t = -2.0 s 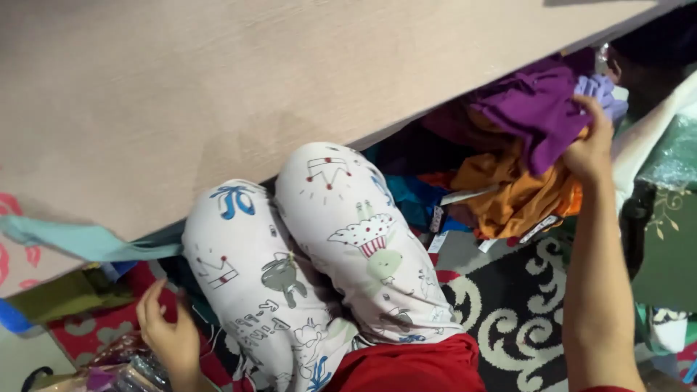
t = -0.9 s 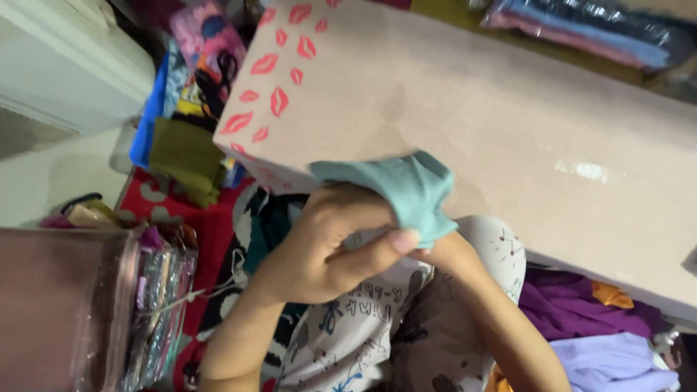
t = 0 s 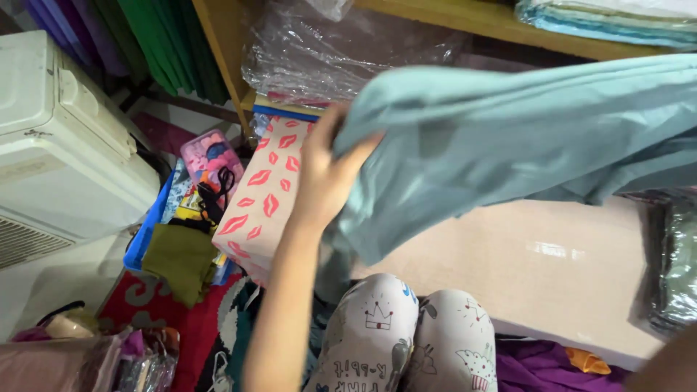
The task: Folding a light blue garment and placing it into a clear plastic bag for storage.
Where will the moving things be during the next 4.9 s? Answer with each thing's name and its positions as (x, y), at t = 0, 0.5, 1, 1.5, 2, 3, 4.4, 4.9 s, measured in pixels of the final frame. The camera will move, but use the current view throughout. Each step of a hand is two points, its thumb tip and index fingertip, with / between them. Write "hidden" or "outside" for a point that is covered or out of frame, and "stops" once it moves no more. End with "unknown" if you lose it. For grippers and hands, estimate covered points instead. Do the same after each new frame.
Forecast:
light blue long-sleeved shirt: (501, 136) (429, 183) (458, 192) (455, 217) (468, 216) (398, 220) (406, 207) (400, 215)
left hand: (389, 138)/(373, 116) (408, 149)/(397, 141) (479, 208)/(449, 134) (441, 174)/(446, 169) (396, 180)/(407, 168) (328, 168)/(322, 166) (393, 189)/(355, 137) (429, 191)/(441, 167)

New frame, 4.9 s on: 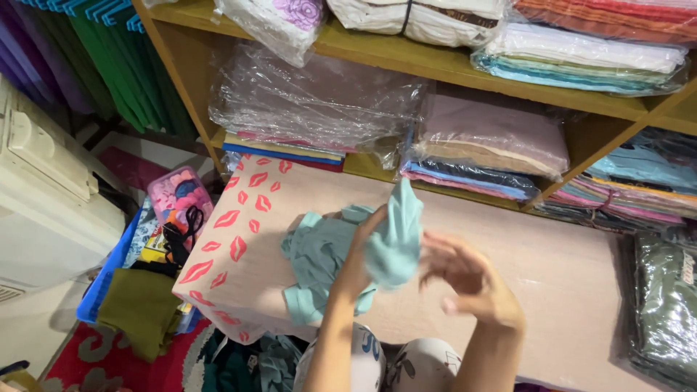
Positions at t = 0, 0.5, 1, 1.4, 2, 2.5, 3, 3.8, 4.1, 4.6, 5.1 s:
light blue long-sleeved shirt: (370, 250) (344, 244) (371, 253) (355, 263) (354, 249) (368, 257) (368, 260) (377, 264) (362, 264) (353, 264) (374, 277)
left hand: (395, 228)/(406, 203) (319, 199)/(315, 187) (346, 206)/(334, 175) (411, 233)/(405, 229) (303, 209)/(300, 207) (411, 280)/(399, 220) (362, 222)/(364, 221) (400, 240)/(400, 227) (435, 281)/(446, 277) (427, 264)/(441, 227) (409, 233)/(412, 234)
right hand: (438, 307)/(424, 234) (382, 274)/(385, 269) (418, 242)/(414, 233) (398, 248)/(404, 244) (431, 234)/(426, 222) (418, 243)/(429, 265) (424, 242)/(425, 239) (463, 227)/(459, 231) (460, 225)/(465, 238) (432, 245)/(441, 240) (399, 270)/(415, 282)

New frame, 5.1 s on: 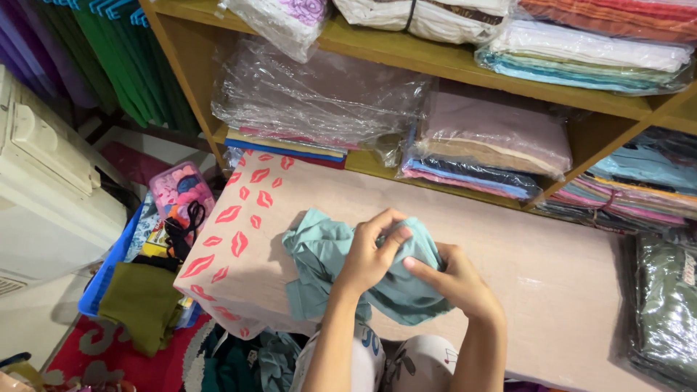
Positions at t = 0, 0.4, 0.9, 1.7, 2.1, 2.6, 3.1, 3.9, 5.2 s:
light blue long-sleeved shirt: (376, 272) (375, 278) (396, 272) (434, 283) (448, 281) (429, 284) (401, 283) (407, 282) (431, 288)
left hand: (412, 229)/(414, 230) (412, 237)/(416, 231) (403, 248)/(394, 236) (382, 252)/(373, 248) (317, 209)/(325, 203) (339, 187)/(322, 130) (343, 299)/(345, 269) (309, 284)/(305, 272) (340, 271)/(339, 267)
right hand: (401, 265)/(417, 278) (410, 274)/(413, 248) (470, 242)/(463, 258) (589, 270)/(574, 266) (636, 285)/(609, 276) (625, 297)/(604, 282) (440, 282)/(415, 263) (539, 230)/(532, 237) (581, 237)/(585, 244)

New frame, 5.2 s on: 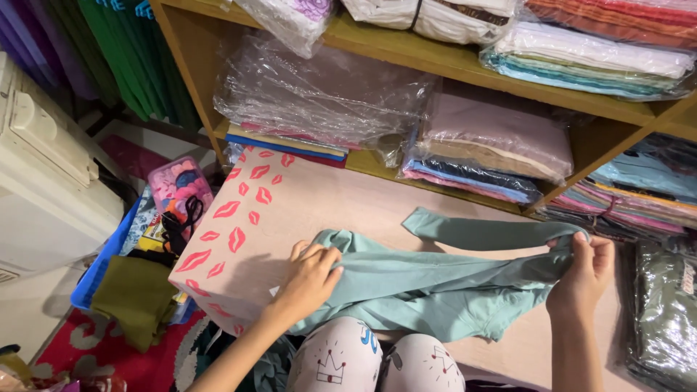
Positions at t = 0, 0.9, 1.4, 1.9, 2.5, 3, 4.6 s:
light blue long-sleeved shirt: (430, 285) (458, 309) (443, 272) (415, 252) (414, 243) (409, 250) (419, 262)
left hand: (341, 267)/(339, 263) (304, 278)/(312, 266) (314, 186)/(317, 184) (333, 168)/(338, 154) (322, 261)/(320, 243) (326, 294)/(325, 285) (298, 249)/(296, 244)
right hand: (580, 238)/(584, 245) (661, 325)/(681, 303) (644, 238)/(653, 215) (488, 218)/(508, 210) (428, 310)/(429, 282) (425, 308)/(424, 284) outside/(492, 367)

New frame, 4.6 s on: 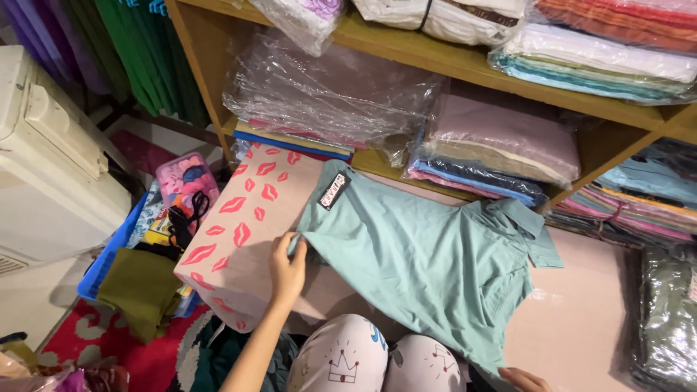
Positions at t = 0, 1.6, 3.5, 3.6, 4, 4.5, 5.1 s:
light blue long-sleeved shirt: (425, 259) (438, 243) (400, 257) (399, 260) (403, 260) stops
left hand: (308, 242)/(305, 237) (325, 188)/(325, 182) (247, 297)/(257, 278) (259, 288)/(249, 280) (267, 288)/(249, 280) (261, 271)/(255, 280) (255, 265)/(240, 268)
right hand: (497, 390)/(494, 364) (696, 365)/(645, 346) unknown

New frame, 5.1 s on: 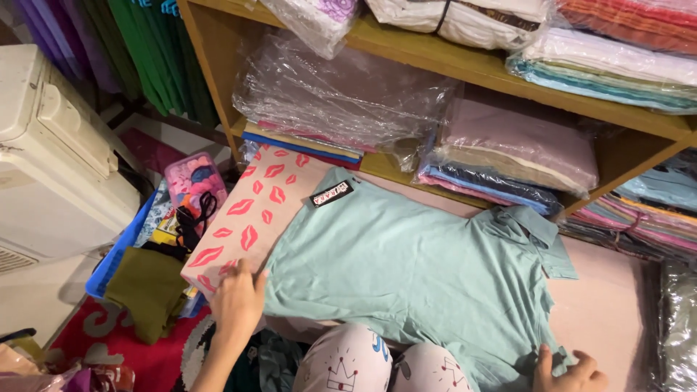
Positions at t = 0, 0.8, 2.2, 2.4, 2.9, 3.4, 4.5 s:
left hand: (261, 273)/(245, 275) (331, 194)/(315, 184) (300, 208)/(282, 197) (289, 226)/(267, 213) (259, 265)/(261, 277) (259, 285)/(257, 284) (249, 291)/(252, 306)
right hand: (544, 347)/(576, 356) (490, 253)/(509, 243) (520, 244)/(532, 249) (524, 239)/(536, 242) (534, 293)/(558, 306) (534, 299)/(544, 311) (549, 313)/(563, 333)

